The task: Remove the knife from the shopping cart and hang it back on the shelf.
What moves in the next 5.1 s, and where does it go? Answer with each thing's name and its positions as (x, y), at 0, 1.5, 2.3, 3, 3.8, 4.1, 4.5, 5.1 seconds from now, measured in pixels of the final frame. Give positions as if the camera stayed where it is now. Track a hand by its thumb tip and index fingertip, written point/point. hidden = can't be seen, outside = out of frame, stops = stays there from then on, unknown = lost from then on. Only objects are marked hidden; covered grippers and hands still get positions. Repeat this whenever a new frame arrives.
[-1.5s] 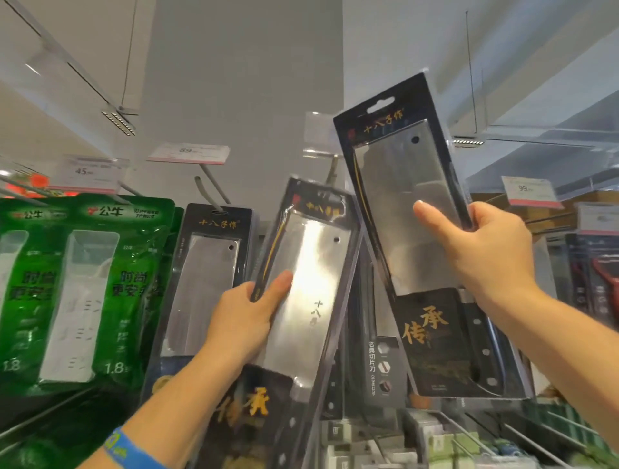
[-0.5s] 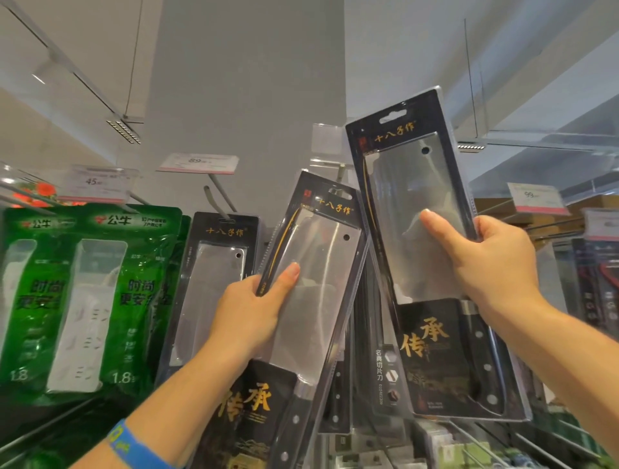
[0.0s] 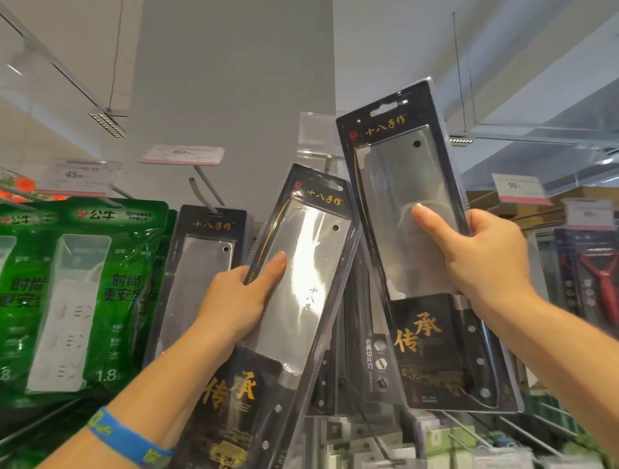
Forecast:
black-handled cleaver in black and gold pack: (278, 319) (274, 320) (322, 320) (309, 353) (309, 353) (309, 353) (309, 353) hidden
black-handled cleaver in black and gold pack: (424, 253) (427, 248) (419, 271) (402, 301) (346, 335) (353, 332) (338, 331) (321, 327)
clear price tag holder: (319, 132) (319, 132) (319, 132) (332, 133) (330, 141) (331, 139) (332, 140) (332, 159)
left hand: (282, 255)/(270, 278) (283, 237)/(276, 276) (308, 277)/(285, 296) (332, 138)/(328, 140) (325, 137)/(326, 148) (327, 135)/(328, 146) (326, 137)/(326, 151) (330, 161)/(326, 156)
right hand: (417, 207)/(440, 239) (423, 202)/(443, 236) (411, 229)/(432, 261) (408, 252)/(430, 295) (357, 278)/(362, 317) (362, 273)/(371, 317) (348, 270)/(367, 310) (327, 273)/(343, 292)

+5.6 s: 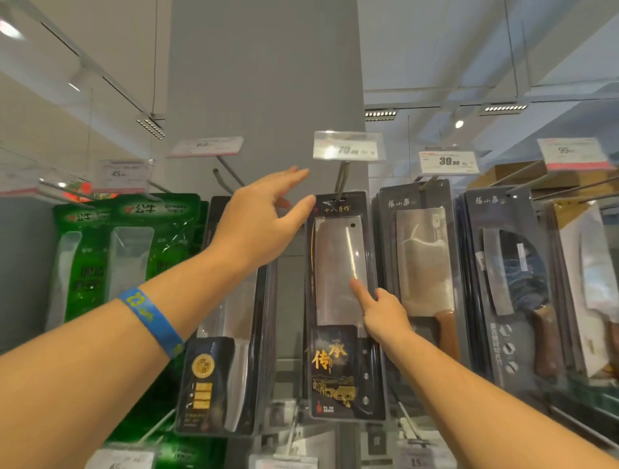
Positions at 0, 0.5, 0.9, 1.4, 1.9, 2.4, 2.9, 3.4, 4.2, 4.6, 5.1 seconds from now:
black-handled cleaver in black and gold pack: (343, 305) (352, 289) stops
steel-handled cleaver in black pack: (224, 324) (224, 324) (224, 324) (221, 308) (224, 306) (212, 316) (223, 309) (220, 310) (219, 305) (217, 305) (213, 305)
steel-handled cleaver in black pack: hidden hidden hidden hidden (325, 266) (325, 266) (276, 295) (283, 297) (309, 293) (306, 294) (301, 295)
left hand: (312, 196)/(308, 162) (240, 284)/(218, 258) (216, 296)/(182, 285) (204, 275)/(187, 276) (249, 272)/(217, 278) (249, 274)/(174, 244) (276, 270)/(215, 206) (273, 270)/(216, 213) (266, 269)/(210, 218) stops
right hand: (353, 275)/(368, 291) (346, 320)/(355, 294) (274, 336)/(276, 309) (261, 292)/(263, 285) (239, 303)/(246, 283) (249, 283)/(245, 277) (250, 269)/(259, 254) (245, 278)/(241, 254) (260, 262)/(263, 257) (257, 268)/(261, 243) (273, 252)/(275, 240)

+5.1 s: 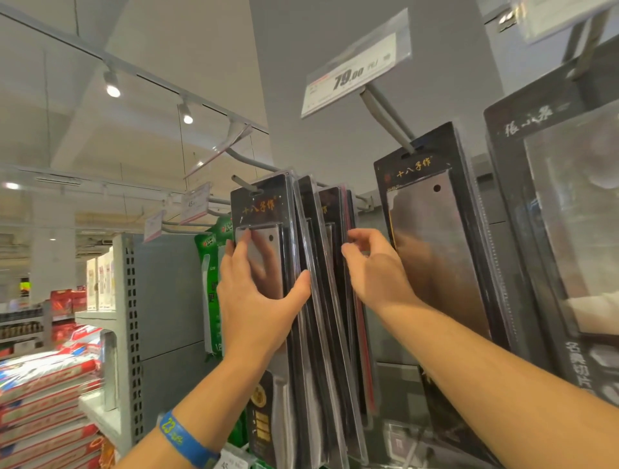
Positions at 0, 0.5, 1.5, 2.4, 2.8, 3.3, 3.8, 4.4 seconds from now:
steel-handled cleaver in black pack: (269, 319) (269, 320) (270, 325) (268, 324) (268, 320) (268, 322) (266, 316) (267, 305)
steel-handled cleaver in black pack: (301, 319) (302, 319) (299, 327) (299, 326) (306, 320) (305, 329) (301, 327) (317, 316)
knife in red-edged pack: (360, 309) (360, 309) (360, 309) (350, 301) (360, 299) (351, 303) (347, 304) (349, 290)
left hand: (309, 274)/(245, 231) (312, 276)/(243, 229) (312, 273)/(244, 230) (312, 276)/(243, 232) (313, 277)/(246, 231) (296, 279)/(233, 237) (323, 306)/(247, 249) (301, 302)/(245, 261)
right hand: (342, 247)/(345, 231) (331, 249)/(346, 235) (329, 252)/(328, 246) (340, 250)/(345, 245) (340, 249)/(340, 246) (340, 253)/(343, 249) (341, 251)/(336, 250) (347, 262)/(343, 263)

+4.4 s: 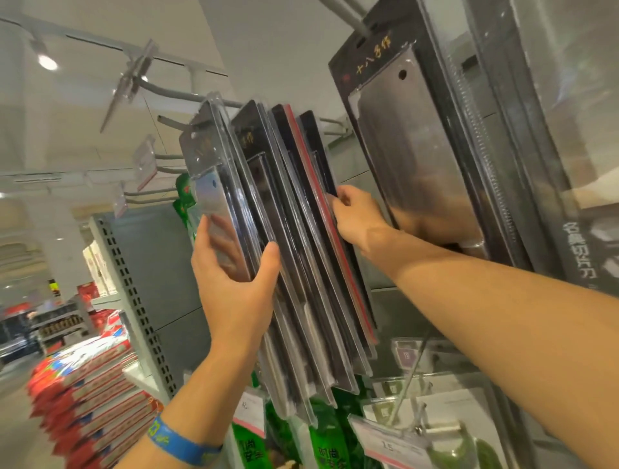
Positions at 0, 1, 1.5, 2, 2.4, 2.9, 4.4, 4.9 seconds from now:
black-handled cleaver in black and gold pack: (421, 179) (421, 179) (421, 179) (421, 179) (421, 179) (421, 179) (432, 204) (394, 181)
steel-handled cleaver in black pack: (237, 253) (235, 263) (243, 261) (250, 260) (249, 253) stops
knife in red-edged pack: (329, 222) (309, 165) (309, 165) (309, 165) (309, 165) (309, 165) (309, 165) hidden
left hand: (270, 244)/(204, 213) (292, 261)/(211, 219) (302, 258)/(230, 207) (290, 268)/(210, 226) (209, 296)/(204, 279) (311, 325)/(325, 336) (516, 267)/(375, 199) (503, 304)/(350, 202)
right hand: (325, 194)/(322, 197) (260, 207)/(272, 179) (270, 198)/(271, 192) (324, 186)/(319, 176) (430, 197)/(416, 186) (453, 258)/(447, 252) (479, 149)/(467, 165) (416, 154)/(417, 139)

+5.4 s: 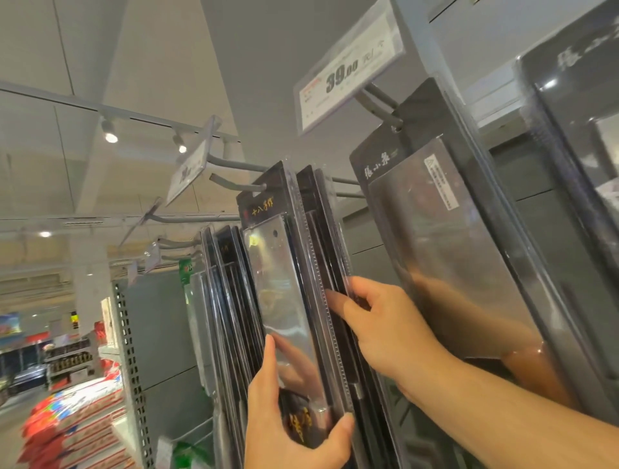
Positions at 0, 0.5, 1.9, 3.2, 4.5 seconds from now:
black-handled cleaver in black and gold pack: (334, 290) (326, 309) (339, 330) (330, 328) hidden
black-handled cleaver in black and gold pack: (288, 324) (285, 326) (294, 334) (290, 339) hidden
left hand: (362, 443)/(262, 338) (353, 449)/(262, 338) (382, 422)/(248, 341) (358, 432)/(238, 348) unknown
right hand: (327, 291)/(331, 309) (333, 269)/(333, 313) (349, 282)/(335, 294) (353, 251)/(336, 251) unknown

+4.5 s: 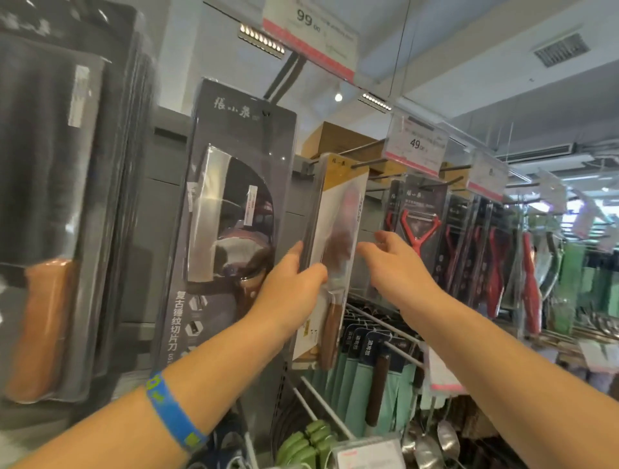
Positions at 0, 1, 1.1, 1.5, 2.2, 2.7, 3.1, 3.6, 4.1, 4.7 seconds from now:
knife in yellow and white pack: (331, 261) (335, 257) (342, 255) (353, 261) (367, 261) (364, 256) (368, 260) (361, 256) (368, 251) (362, 252)
knife in yellow and white pack: hidden hidden hidden (332, 202) (330, 229) (332, 222) (345, 249) (342, 246) (345, 242) (339, 244)
knife in yellow and white pack: hidden hidden hidden hidden hidden (316, 203) (326, 219) (326, 212) (331, 214) (335, 230)
left hand: (321, 267)/(303, 233) (336, 232)/(314, 201) (343, 236)/(317, 201) (345, 235)/(320, 202) (312, 208)/(306, 203) (318, 209)/(317, 193) (304, 197)/(306, 201) (307, 195)/(312, 197) (315, 217)/(314, 200) (301, 185)/(320, 204)
right hand: (360, 238)/(376, 225) (327, 228)/(335, 221) (333, 232)/(340, 223) (356, 225)/(348, 220) (405, 197)/(347, 223) (420, 200)/(360, 219) (414, 196)/(354, 216) (406, 191)/(344, 214) (420, 196)/(359, 210) (393, 178)/(345, 204)

